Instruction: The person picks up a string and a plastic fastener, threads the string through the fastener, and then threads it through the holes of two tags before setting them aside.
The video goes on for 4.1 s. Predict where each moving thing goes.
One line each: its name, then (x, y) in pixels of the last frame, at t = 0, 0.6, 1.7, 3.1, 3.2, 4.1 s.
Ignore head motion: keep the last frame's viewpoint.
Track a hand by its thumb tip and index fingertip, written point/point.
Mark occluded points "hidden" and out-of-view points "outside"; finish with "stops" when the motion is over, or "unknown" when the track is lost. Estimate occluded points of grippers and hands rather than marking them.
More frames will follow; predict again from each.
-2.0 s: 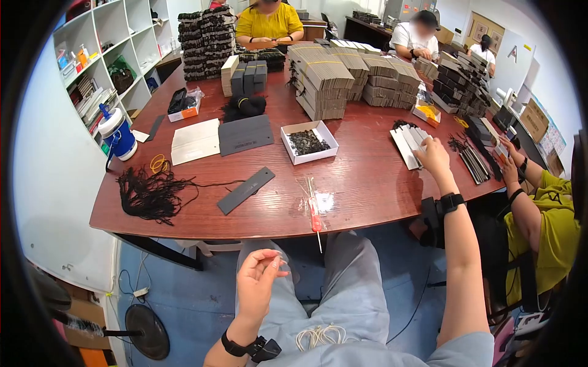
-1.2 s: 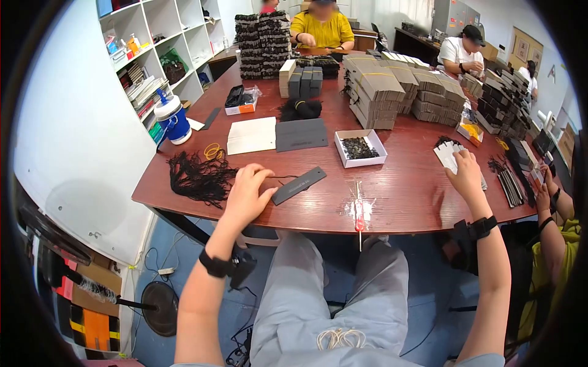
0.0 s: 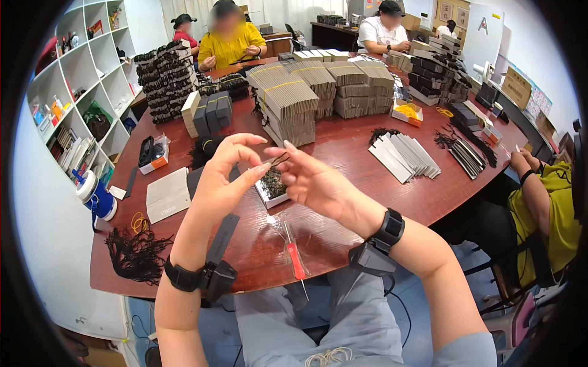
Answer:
black string: (277, 161) (271, 176) (254, 197) (250, 204) (246, 204) (251, 201)
left hand: (260, 168)/(255, 169) (266, 189)/(271, 175) (255, 183)/(256, 183) (252, 176)/(253, 180) stops
right hand: (293, 143)/(271, 156) (272, 185)/(269, 189) (254, 170)/(255, 169) (276, 169)/(276, 166) (278, 163)/(277, 160) (273, 169)/(271, 167)

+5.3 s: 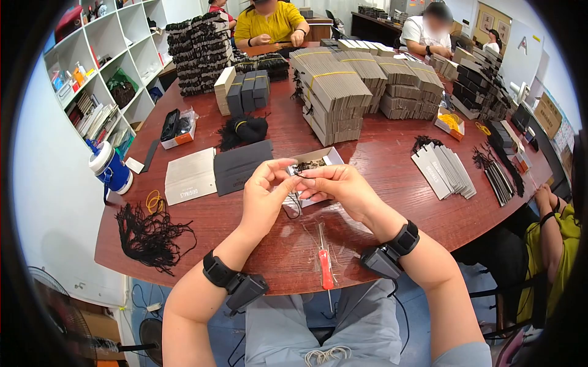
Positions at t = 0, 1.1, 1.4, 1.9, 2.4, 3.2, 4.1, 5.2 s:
black string: (296, 197) (299, 203) (298, 204) (297, 201) (310, 187) (317, 203) (318, 198) (307, 182)
small fastener: (300, 173) (306, 181) (310, 179) (304, 178) hidden hidden hidden hidden
left hand: (294, 176)/(295, 174) (306, 190)/(311, 185) (305, 190)/(311, 185) (300, 186)/(306, 181) (304, 199)/(310, 185) (310, 201)/(314, 197) (308, 197)/(317, 198) (301, 187)/(305, 183)
right hand: (310, 178)/(300, 177) (314, 173)/(310, 177) (322, 166)/(316, 170) (314, 176)/(304, 171) (317, 170)/(310, 171) (310, 186)/(302, 191) (313, 181)/(305, 190) (313, 172)/(316, 168)

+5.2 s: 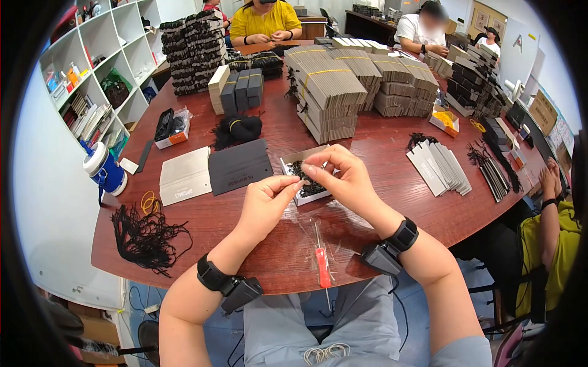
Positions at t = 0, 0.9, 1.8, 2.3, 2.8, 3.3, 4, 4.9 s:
black string: (302, 181) (298, 175) (303, 177) (300, 175) (304, 172) (297, 181) (293, 191) (294, 180)
small fastener: hidden hidden (306, 176) (304, 172) (310, 161) hidden hidden hidden
left hand: (296, 185)/(301, 181) (289, 177)/(296, 176) (292, 182)/(295, 171) (293, 182)/(294, 165) (291, 184)/(300, 167) (288, 183)/(302, 167) (285, 177)/(298, 157) (285, 173)/(291, 172)
right hand: (308, 170)/(312, 166) (312, 177)/(304, 165) (311, 173)/(304, 179) (313, 171)/(305, 174) (319, 162)/(310, 163) (312, 172)/(297, 165) (302, 204)/(298, 200) (308, 179)/(298, 178)

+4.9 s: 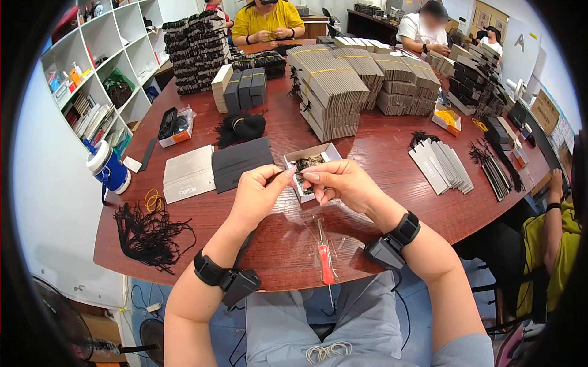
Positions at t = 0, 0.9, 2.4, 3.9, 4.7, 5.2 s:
black string: (298, 177) (292, 171) (324, 152) stops
dark gray tag: (246, 243) hidden (271, 214) (265, 221) (269, 231) (288, 241)
off-white tag: hidden hidden hidden (191, 191) (262, 223) (279, 227)
left hand: (289, 170)/(294, 169) (273, 159)/(285, 165) (270, 225)/(263, 203) (190, 201)/(191, 182) (274, 232)/(271, 210) (300, 223)/(300, 212)
right hand: (312, 175)/(302, 175) (315, 180)/(298, 161) (331, 153)/(321, 152) stops

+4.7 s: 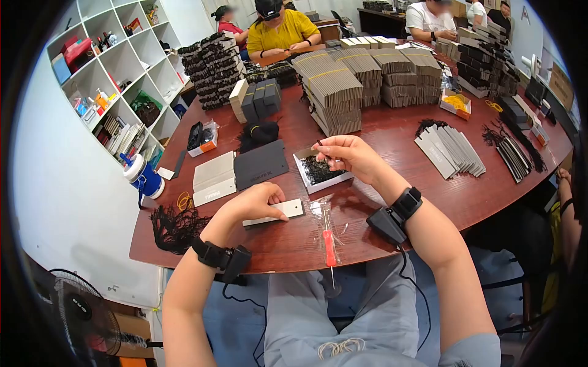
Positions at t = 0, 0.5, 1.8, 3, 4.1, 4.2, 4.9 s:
black string: (320, 149) (319, 149) (334, 326) (336, 289) (340, 295) (352, 290) (329, 276)
off-white tag: (274, 213) (282, 212) (325, 300) (333, 292) (333, 279) stops
left hand: (284, 220)/(282, 201) (299, 208)/(302, 199) (326, 294)/(330, 282) (345, 293)/(333, 279) (345, 277)/(332, 269) (346, 279)/(340, 272) (344, 273)/(337, 268)
right hand: (325, 147)/(316, 147) (324, 147)/(317, 147) (357, 321)/(348, 319) (348, 295)/(344, 285) (354, 303)/(347, 298) (371, 286)/(363, 281) (348, 275)/(342, 271)

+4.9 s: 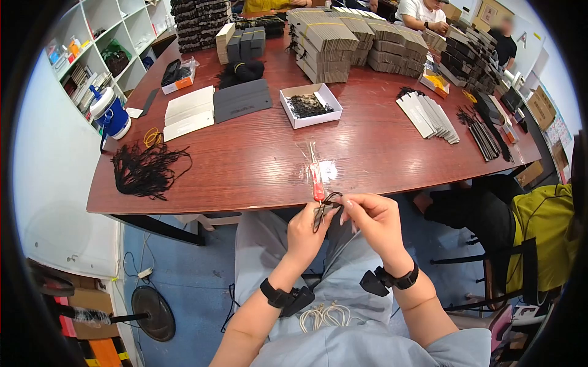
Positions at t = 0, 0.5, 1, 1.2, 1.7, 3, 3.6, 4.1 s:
black string: (325, 207) (336, 229) (357, 199) (360, 199) (353, 239) (356, 228) (362, 218) (358, 228)
off-white tag: (320, 217) (320, 216) (321, 216) (321, 219) (337, 250) (323, 263) (323, 281) (317, 266)
left hand: (332, 212)/(325, 207) (329, 211)/(324, 208) (331, 211)/(324, 208) (329, 216)/(325, 212) (339, 257)/(337, 249) (334, 267)/(339, 261) (335, 282)/(342, 278) (328, 256)/(335, 256)
right hand: (347, 205)/(338, 202) (358, 227)/(351, 225) (380, 198)/(373, 198) (392, 197)/(385, 199) (369, 228)/(362, 226) (381, 201)/(381, 194) (391, 174)/(397, 173) (396, 205)/(401, 197)

